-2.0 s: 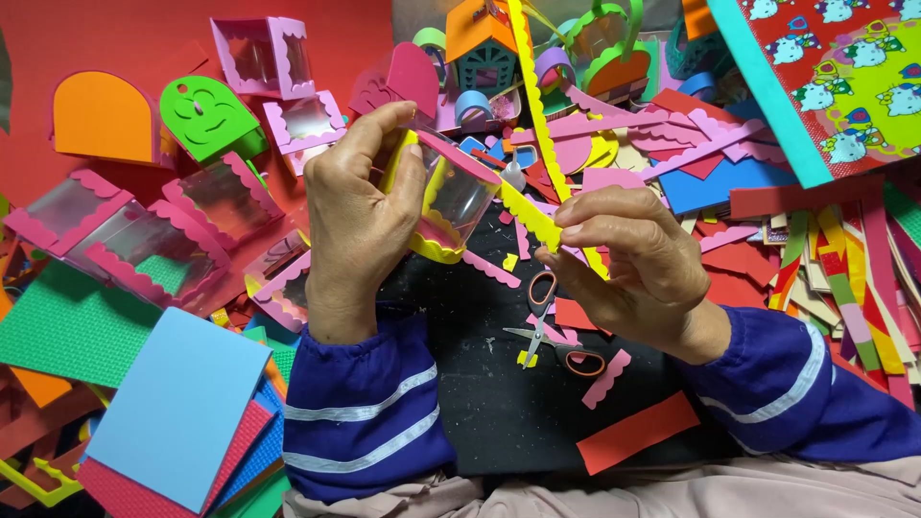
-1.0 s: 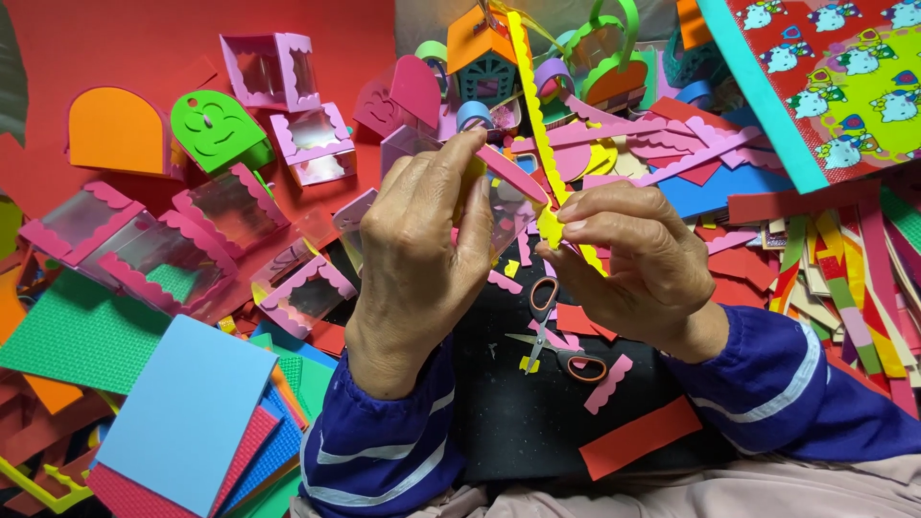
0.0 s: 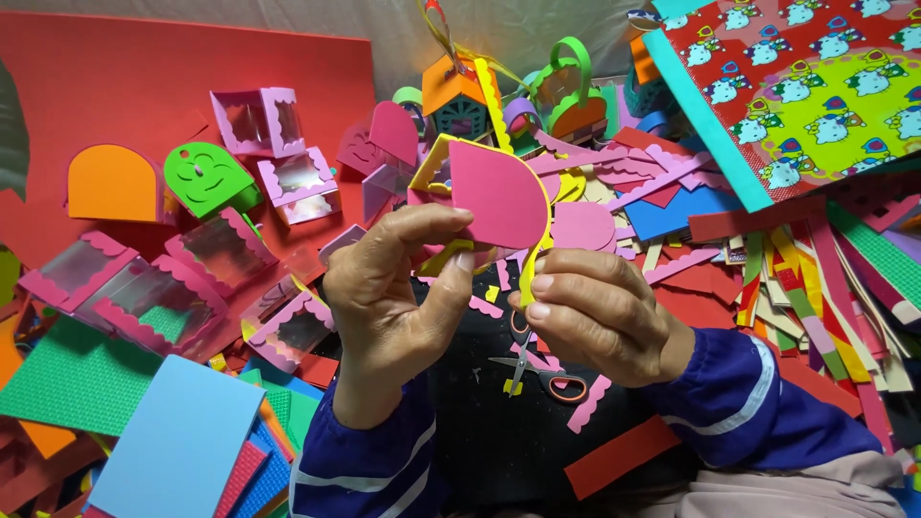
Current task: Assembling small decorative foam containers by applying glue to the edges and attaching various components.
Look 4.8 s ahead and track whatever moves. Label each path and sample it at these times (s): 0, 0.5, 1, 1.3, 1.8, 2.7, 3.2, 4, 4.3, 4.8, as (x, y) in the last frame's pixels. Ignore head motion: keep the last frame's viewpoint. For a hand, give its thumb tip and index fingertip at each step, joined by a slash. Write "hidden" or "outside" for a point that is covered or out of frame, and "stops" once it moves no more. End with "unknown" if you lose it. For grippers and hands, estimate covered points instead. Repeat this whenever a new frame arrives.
pink foam container with clear walls and yellow trim: (482, 199) (484, 195) (492, 198) (497, 194) (510, 194) (513, 211) (472, 181) (456, 224) (452, 219) (477, 245)
small yellow foam piece: (514, 387) (514, 387) (514, 387) (514, 387) (514, 387) (514, 387) (514, 387) (486, 343) (474, 325) (524, 222)
left hand: (469, 262)/(462, 218) (497, 263)/(492, 217) (505, 254)/(501, 216) (508, 259)/(513, 222) (524, 255)/(504, 216) (483, 276)/(462, 213) (448, 239)/(411, 174) (447, 235)/(409, 156) (441, 228)/(403, 147) (454, 243)/(435, 154)
right hand: (526, 312)/(533, 311) (519, 258)/(546, 258) (530, 243)/(547, 240) (530, 245)/(546, 240) (529, 239)/(544, 240) (532, 263)/(550, 174) (524, 250)/(545, 152) (503, 404)/(512, 392) (483, 312)/(479, 324) (538, 215)/(528, 220)

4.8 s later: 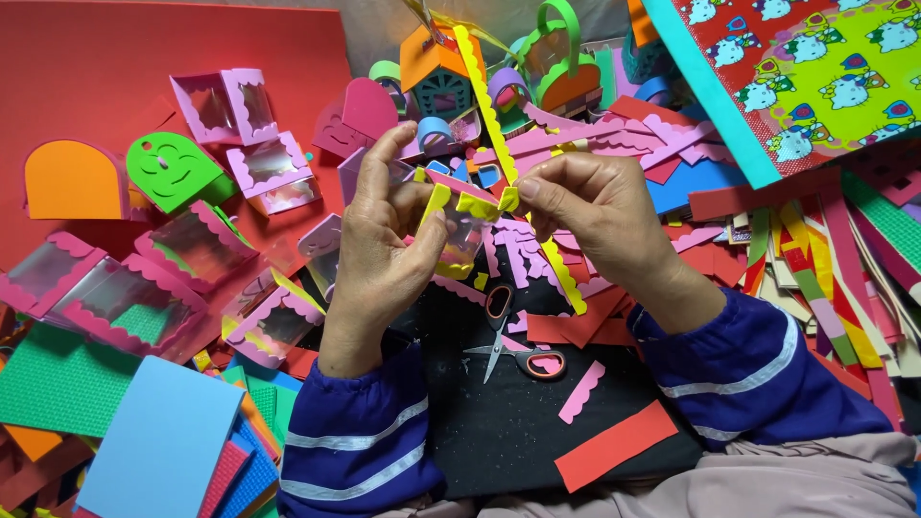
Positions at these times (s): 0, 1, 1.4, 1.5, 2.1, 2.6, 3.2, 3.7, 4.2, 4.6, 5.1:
pink foam container with clear walls and yellow trim: (460, 224) (480, 302) (480, 300) (481, 300) (444, 309) (431, 301) (435, 284) stops
small yellow foam piece: (509, 199) (482, 270) (482, 262) (480, 263) (507, 236) (505, 266) (489, 261) (489, 264) (472, 250) (453, 230) (408, 212)
left hand: (436, 224)/(409, 126) (473, 290)/(511, 207) (464, 288)/(500, 203) (466, 285)/(500, 203) (449, 280)/(467, 264) (428, 273)/(444, 264) (426, 278)/(438, 259) (425, 285)/(446, 241) (462, 280)/(464, 248) (445, 240)/(452, 230) (404, 218)/(401, 185)
right hand: (526, 189)/(516, 195) (512, 272)/(504, 263) (522, 270)/(502, 267) (517, 268)/(496, 262) (529, 244)/(514, 234) (521, 262)/(508, 260) (504, 256)/(487, 253) (502, 257)/(486, 255) (495, 256)/(489, 246) (503, 262)/(497, 249) (549, 376)/(532, 351)

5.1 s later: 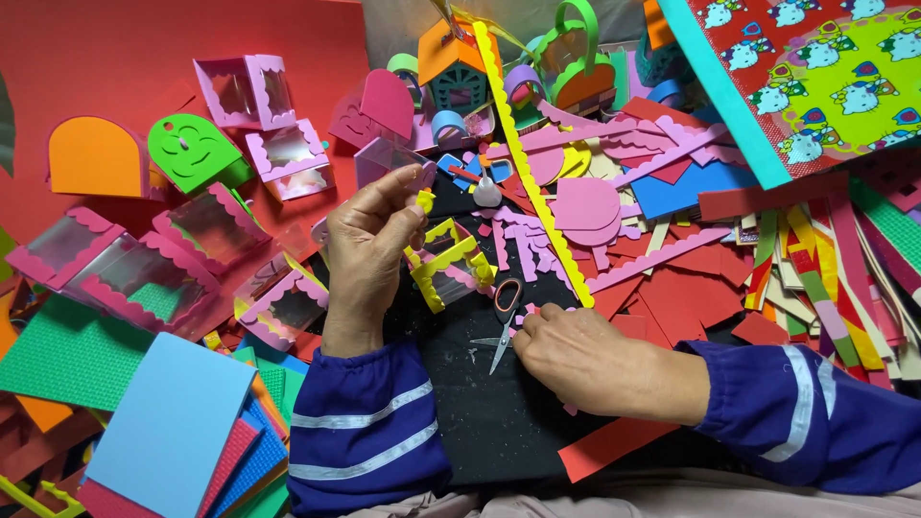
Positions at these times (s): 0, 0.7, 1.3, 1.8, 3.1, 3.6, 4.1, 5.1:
small yellow foam piece: (424, 200) (393, 189) (390, 186) (395, 189) (450, 231) (449, 230) (491, 246) (491, 268)
scissors with black and orange handles: (507, 331) (508, 338) (499, 367) (523, 289) (509, 224) (510, 227) (519, 219) (513, 234)
left hand: (418, 207)/(416, 173) (392, 196)/(381, 177) (389, 194)/(376, 176) (396, 202)/(383, 175) (451, 245)/(449, 237) (446, 239)/(441, 237) (478, 250)/(482, 243) (483, 268)/(485, 258)
right hand: (555, 370)/(539, 345) (556, 354)/(538, 343) (549, 372)/(505, 345) (531, 315)/(506, 243) (500, 259)/(493, 206) (496, 259)/(494, 208) (507, 247)/(500, 203) (503, 269)/(498, 206)

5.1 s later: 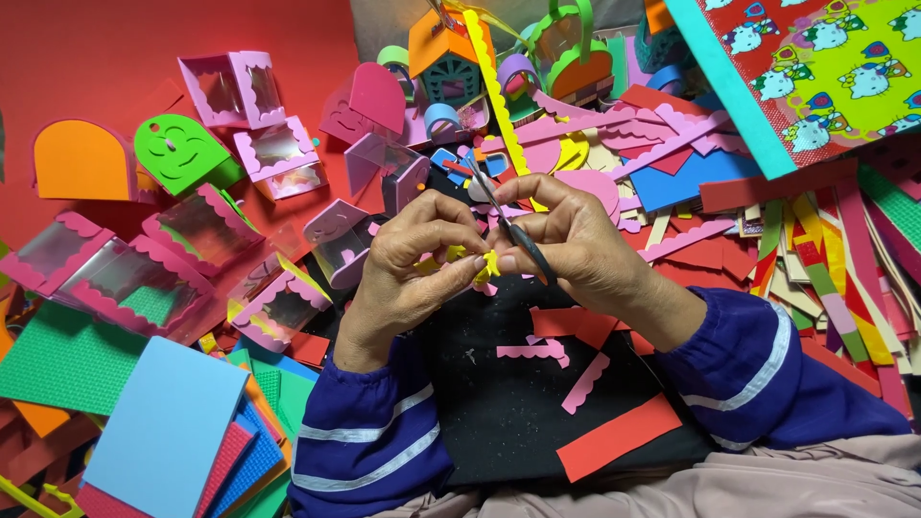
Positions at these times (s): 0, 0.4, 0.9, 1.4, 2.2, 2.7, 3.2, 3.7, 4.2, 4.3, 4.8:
small yellow foam piece: (491, 260) (488, 245) (481, 244) (462, 242) (479, 247) (469, 247) (470, 245) (471, 250) (472, 248) (473, 249) (496, 214)
scissors with black and orange handles: (511, 226) (505, 214) (500, 221) (487, 274) (499, 218) (495, 221) (485, 231) (483, 233) (480, 237) (480, 231) (532, 188)
left hand: (482, 261)/(484, 251) (448, 234)/(456, 215) (454, 235)/(459, 224) (468, 250)/(472, 284) (450, 223)/(462, 220) (450, 244)/(460, 232) (458, 246)/(470, 237) (464, 250)/(470, 244) (465, 254)/(466, 240) (464, 253)/(465, 238) (457, 238)/(456, 219)
right hand: (503, 261)/(497, 197) (497, 252)/(504, 183) (494, 246)/(501, 187) (489, 267)/(498, 241) (486, 253)/(501, 192) (491, 247)/(500, 200) (497, 251)/(480, 213) (493, 250)/(479, 208) (492, 254)/(478, 210) (500, 252)/(487, 207) (509, 210)/(539, 162)

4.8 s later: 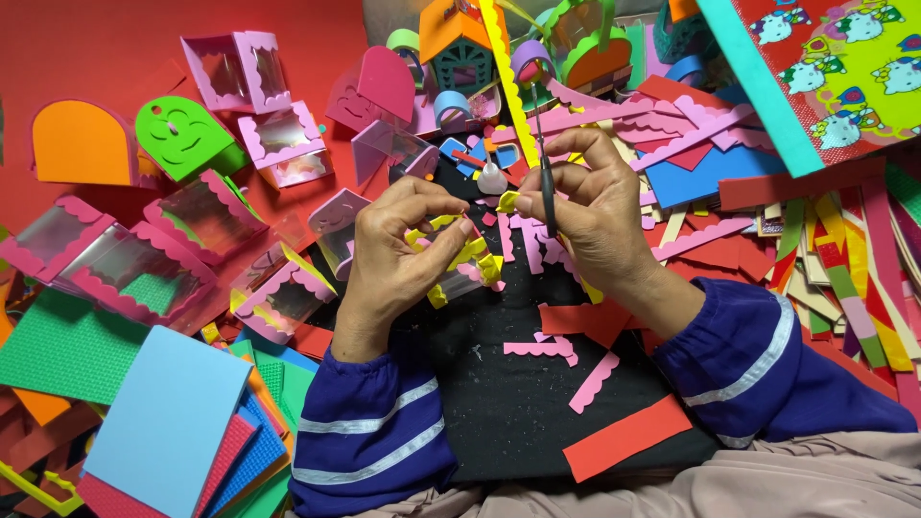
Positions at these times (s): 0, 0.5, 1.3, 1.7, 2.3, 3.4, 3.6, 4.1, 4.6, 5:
small yellow foam piece: (508, 201) (487, 215) (469, 212) (469, 215) (467, 212) (421, 190) (417, 184) (418, 192) (380, 180) (394, 190)
scissors with black and orange handles: (545, 176) (528, 185) (520, 239) (520, 240) (517, 244) (529, 266) stops
small white glue bottle: (492, 177) (492, 177) (492, 177) (492, 177) (492, 177) (492, 177) (492, 177) (466, 173) (458, 175) (493, 157)
left hand: (468, 225)/(467, 206) (488, 228)/(488, 219) (468, 221)/(473, 222) (469, 227)/(471, 230) (464, 230)/(468, 236) (420, 197)/(414, 178) (417, 192)/(404, 162) (417, 205)/(413, 190) (376, 193)/(368, 178) (388, 201)/(388, 186)
right hand: (521, 198)/(553, 149) (497, 223)/(530, 167) (512, 278)/(510, 217) (514, 280)/(510, 219) (522, 276)/(515, 227) (556, 247)/(543, 234) (508, 195)/(507, 142) (496, 178)/(496, 167) (477, 192)/(473, 167) (514, 173)/(491, 145)

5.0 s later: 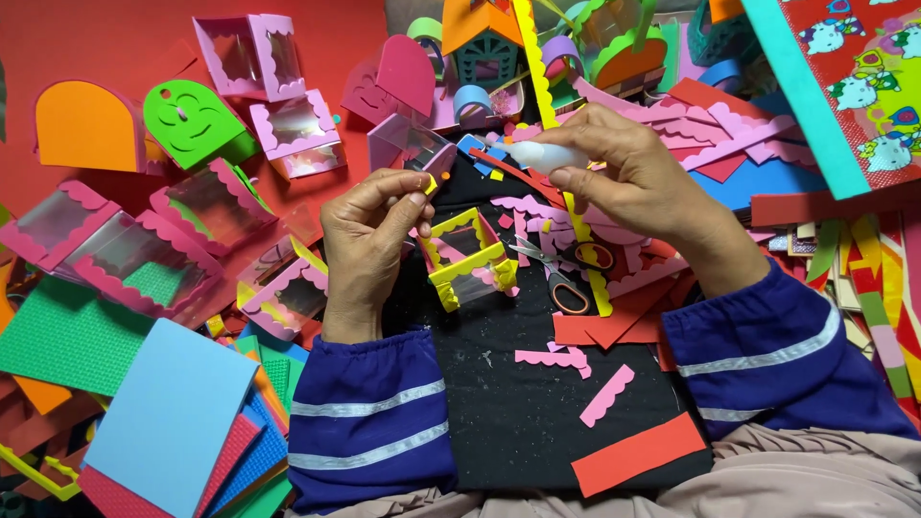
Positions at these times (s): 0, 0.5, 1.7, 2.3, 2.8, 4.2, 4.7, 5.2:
small yellow foam piece: (430, 184) (434, 193) (453, 201) (454, 204) (459, 206) (458, 204) (433, 189) (434, 189)
small white glue bottle: (544, 155) (550, 180) (530, 183) (531, 185) (530, 185) (534, 181) (536, 136) (498, 160)
left hand: (423, 194)/(424, 180) (432, 202)/(424, 176) (447, 214)/(448, 194) (448, 217)/(449, 196) (453, 218)/(454, 199) (451, 216)/(452, 198) (427, 199)/(423, 179) (427, 197)/(406, 173)
right hand: (555, 172)/(532, 142) (559, 192)/(534, 158) (553, 196)/(526, 171) (553, 193)/(526, 171) (551, 192)/(523, 174) (566, 187)/(532, 168) (546, 156)/(529, 119) (503, 185)/(493, 140)

